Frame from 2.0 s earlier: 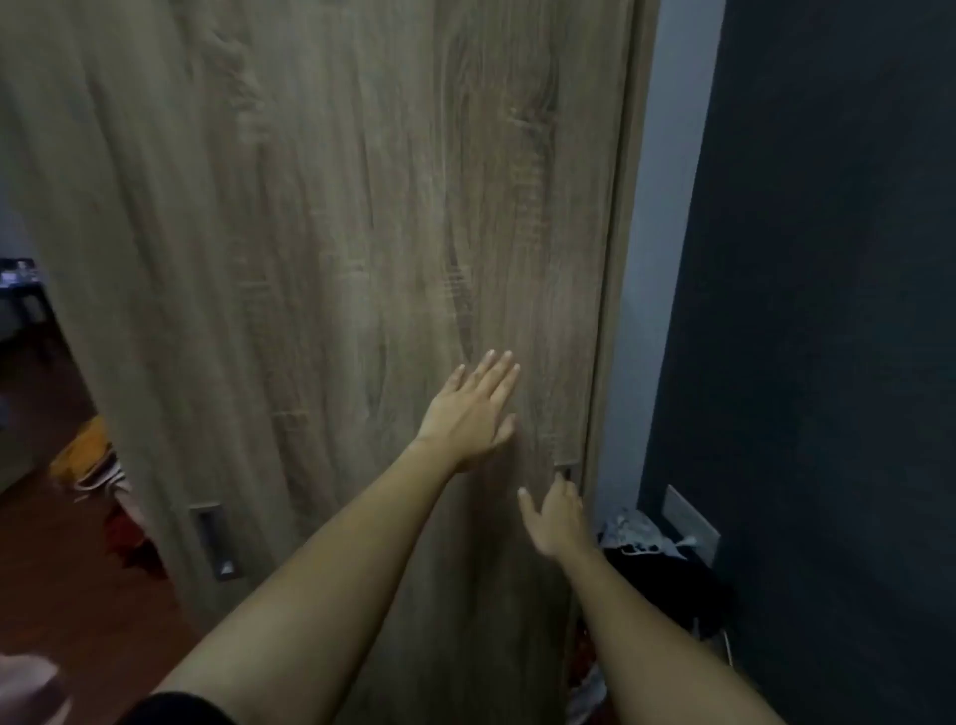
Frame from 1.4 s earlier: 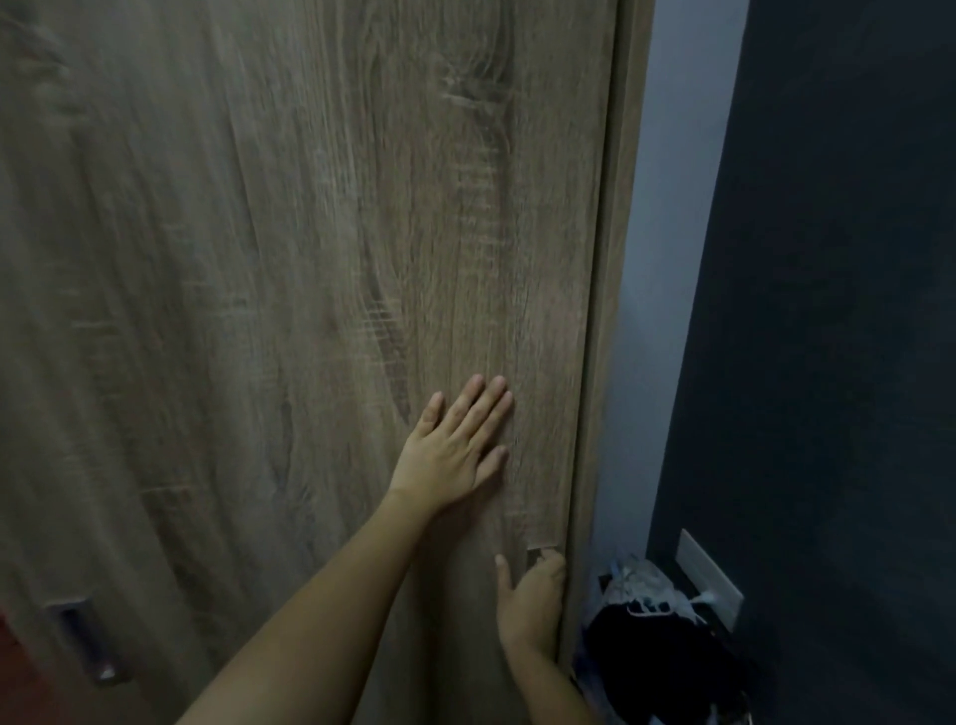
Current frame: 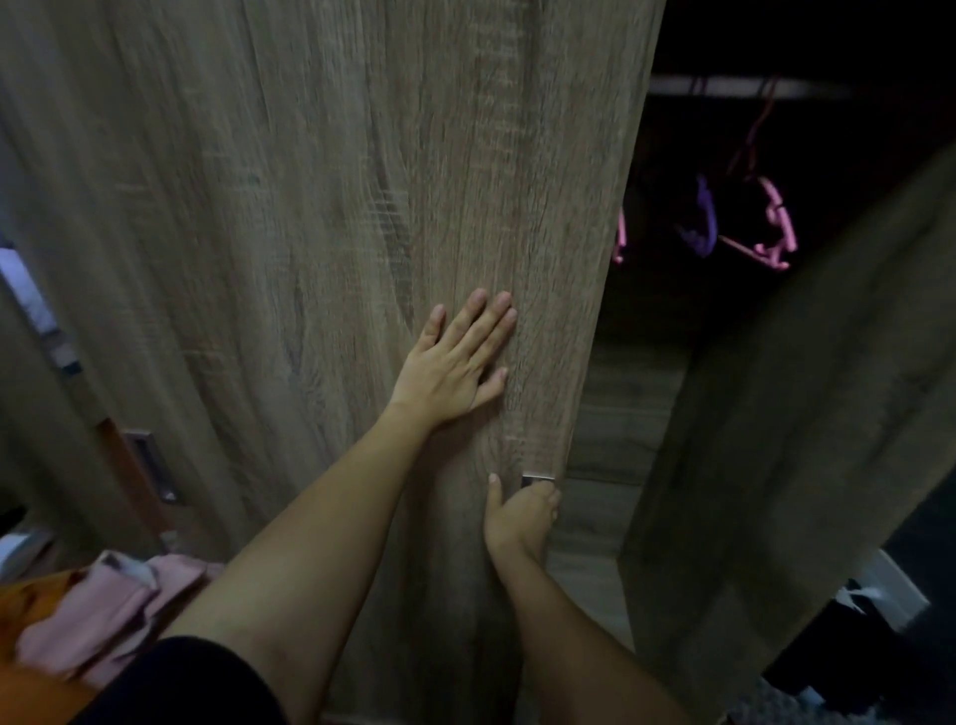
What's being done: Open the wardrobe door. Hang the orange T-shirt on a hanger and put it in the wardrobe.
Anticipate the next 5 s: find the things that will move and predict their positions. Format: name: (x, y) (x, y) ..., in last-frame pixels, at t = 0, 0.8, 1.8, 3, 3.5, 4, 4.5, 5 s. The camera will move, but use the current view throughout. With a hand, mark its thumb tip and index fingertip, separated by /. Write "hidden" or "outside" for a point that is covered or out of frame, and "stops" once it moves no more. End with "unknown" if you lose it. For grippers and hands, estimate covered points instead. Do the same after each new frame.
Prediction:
wooden sliding wardrobe door: (351, 329) (44, 319) outside stops
orange T-shirt: (30, 650) (30, 650) (30, 650) outside outside outside outside outside
left hand: (506, 364)/(509, 305) (317, 347)/(296, 290) (220, 478)/(196, 422) outside outside outside outside (126, 429)/(162, 416)
right hand: (498, 474)/(535, 488) (337, 456)/(383, 473) (319, 493)/(322, 488) outside outside (74, 320)/(94, 301) (203, 413)/(177, 381) (237, 386)/(269, 373)

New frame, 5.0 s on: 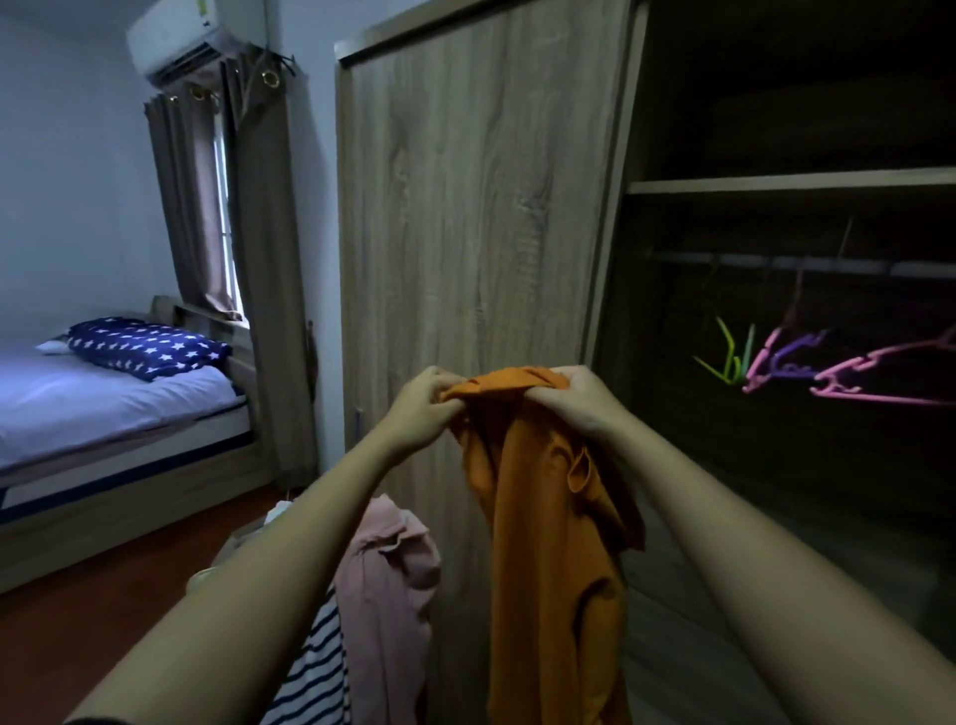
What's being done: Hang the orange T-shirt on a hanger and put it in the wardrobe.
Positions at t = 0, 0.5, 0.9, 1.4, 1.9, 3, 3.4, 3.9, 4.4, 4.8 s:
orange T-shirt: (553, 538) (513, 559) (545, 567) (577, 578) (578, 563) (715, 555) (819, 530) (857, 498) (831, 552) (755, 654)
lime green hanger: (723, 353) (723, 353) (723, 353) (723, 353) (723, 353) (723, 353) (723, 353) (719, 314) (709, 315) (659, 397)
left hand: (465, 402)/(481, 399) (492, 374)/(466, 409) (513, 394)/(484, 400) (529, 396)/(520, 403) (562, 395)/(551, 394) (641, 391)/(642, 420) (716, 348)/(717, 362) (739, 334)/(719, 325) (723, 339)/(712, 333) (604, 401)/(605, 397)
right hand: (512, 392)/(522, 394) (622, 436)/(615, 429) (643, 405)/(637, 400) (670, 442)/(633, 430) (717, 464)/(687, 437) (844, 416)/(813, 408) (845, 392)/(823, 372) (893, 384)/(870, 358) (879, 433)/(850, 399) (813, 503)/(797, 470)

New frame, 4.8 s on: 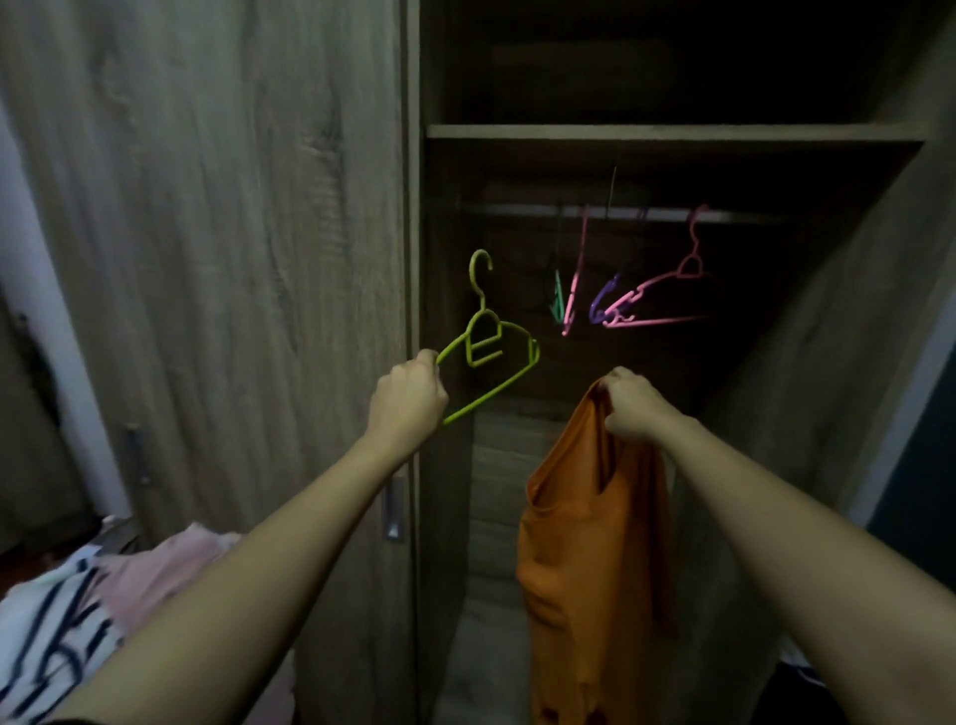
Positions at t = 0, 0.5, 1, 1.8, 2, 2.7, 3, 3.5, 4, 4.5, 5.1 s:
orange T-shirt: (590, 561) (586, 566) (562, 546) (639, 544) (630, 557) (559, 550) (536, 547) (510, 513) (535, 524) (559, 525) (566, 525)
lime green hanger: (484, 351) (422, 399) (512, 408) (652, 361) (630, 396) (590, 371) (569, 370) (500, 337) (554, 352) (580, 345) (586, 341)
left hand: (433, 365)/(432, 360) (302, 435)/(308, 431) (413, 434)/(417, 429) (466, 473)/(464, 477) (499, 426)/(488, 443) (489, 377)/(494, 352) (487, 374)/(494, 350) (438, 338)/(445, 324) (475, 360)/(482, 349) (479, 359)/(486, 364) (465, 374)/(457, 392)
right hand: (614, 420)/(599, 394) (626, 428)/(612, 379) (521, 371)/(531, 346) (684, 311)/(686, 305) (647, 369)/(663, 366) (634, 381)/(635, 389) (614, 377)/(607, 382) (688, 388)/(692, 407) (633, 351)/(625, 358) (615, 321)/(613, 340) (615, 312)/(605, 319)

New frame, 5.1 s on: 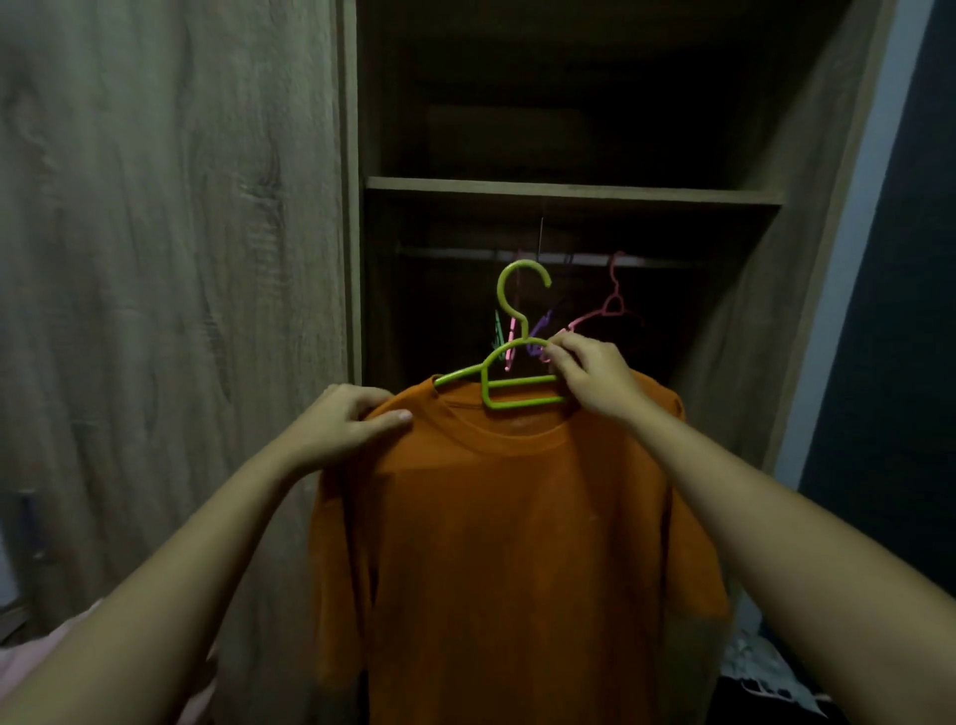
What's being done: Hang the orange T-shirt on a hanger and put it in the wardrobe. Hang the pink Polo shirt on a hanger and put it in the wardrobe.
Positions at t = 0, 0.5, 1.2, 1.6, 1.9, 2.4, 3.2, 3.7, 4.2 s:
orange T-shirt: (515, 553) (415, 561) (454, 425) (448, 383) (454, 395) (332, 532) stops
pink polo shirt: (45, 658) (45, 658) (45, 658) (45, 658) (45, 658) (45, 658) (45, 658) (7, 708) outside
lime green hanger: (523, 372) (482, 353) (449, 289) (449, 272) stops
left hand: (410, 409)/(404, 426) (420, 395)/(401, 411) (473, 358)/(449, 302) (477, 326)/(452, 284) (480, 341)/(453, 300) (465, 342)/(438, 306) (13, 672)/outside outside outside
right hand: (547, 346)/(539, 352) (442, 348)/(457, 360) (443, 292)/(438, 287) (449, 279)/(445, 288) (448, 290)/(446, 298) (450, 281)/(445, 276) (183, 502)/(183, 513) (82, 594)/(138, 587) (1, 549)/outside

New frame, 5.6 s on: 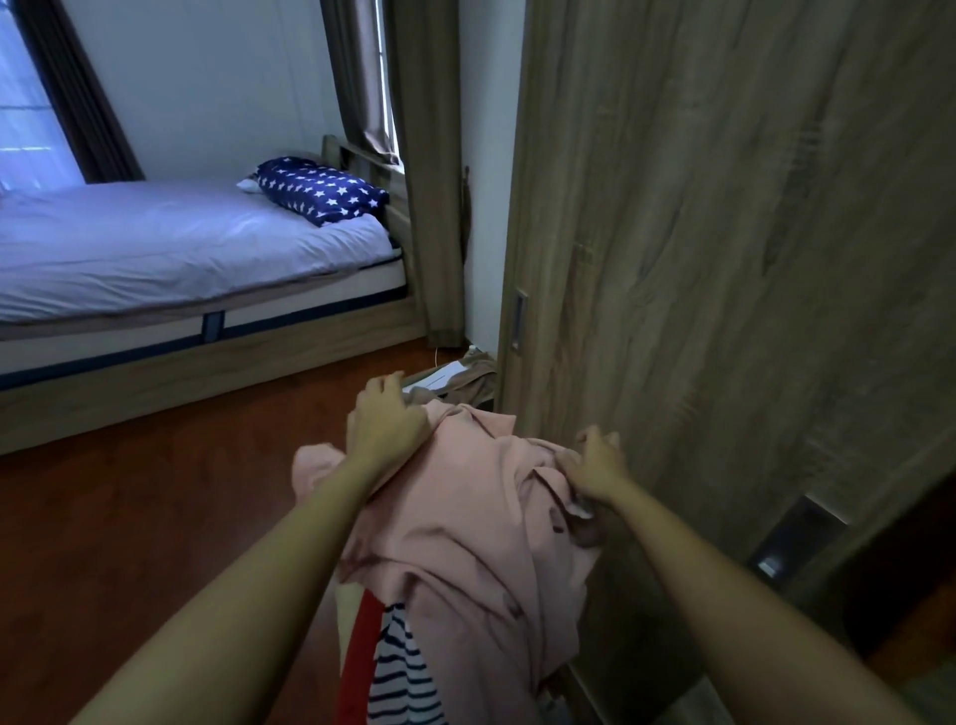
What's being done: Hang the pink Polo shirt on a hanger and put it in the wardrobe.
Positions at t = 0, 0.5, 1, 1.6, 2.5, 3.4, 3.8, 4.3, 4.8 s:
pink polo shirt: (471, 546) (490, 516) (488, 548) outside hidden hidden hidden hidden outside
left hand: (424, 394)/(404, 373) (461, 367)/(457, 368) (433, 305)/(454, 313) (706, 163)/(648, 199) outside outside outside outside outside
right hand: (556, 455)/(577, 442) (602, 431)/(597, 427) (716, 366)/(680, 354) outside unknown

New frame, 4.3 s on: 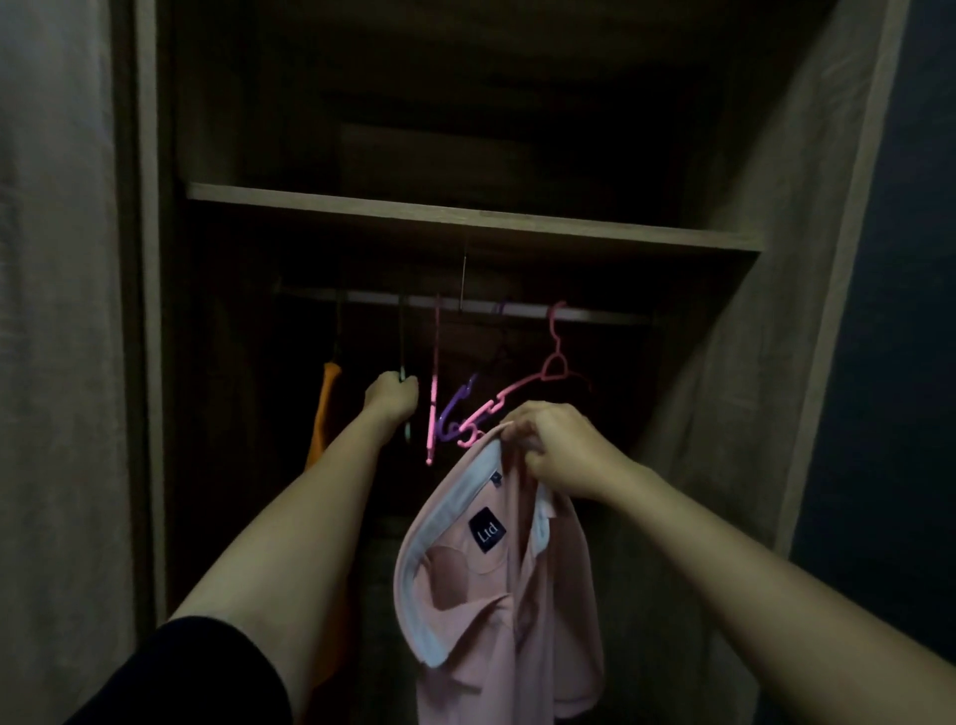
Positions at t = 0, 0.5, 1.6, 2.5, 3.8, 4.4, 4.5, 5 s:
pink polo shirt: (500, 598) (478, 675) outside outside outside outside outside outside
mint green hanger: (405, 392) (350, 410) (216, 665) (445, 576) (405, 533) (240, 488) (224, 487) (175, 513)
left hand: (411, 379)/(407, 387) (363, 427)/(345, 440) outside outside/(325, 661) (319, 534)/(292, 505) (163, 508)/(161, 484) (135, 518)/(134, 491) (70, 551)/(91, 530)
right hand: (536, 448)/(505, 443) (511, 497)/(482, 484) (308, 603)/(333, 567) (535, 469)/(574, 527) (507, 474)/(515, 444) (544, 541)/(564, 532) (548, 544)/(546, 543) (599, 469)/(588, 457)

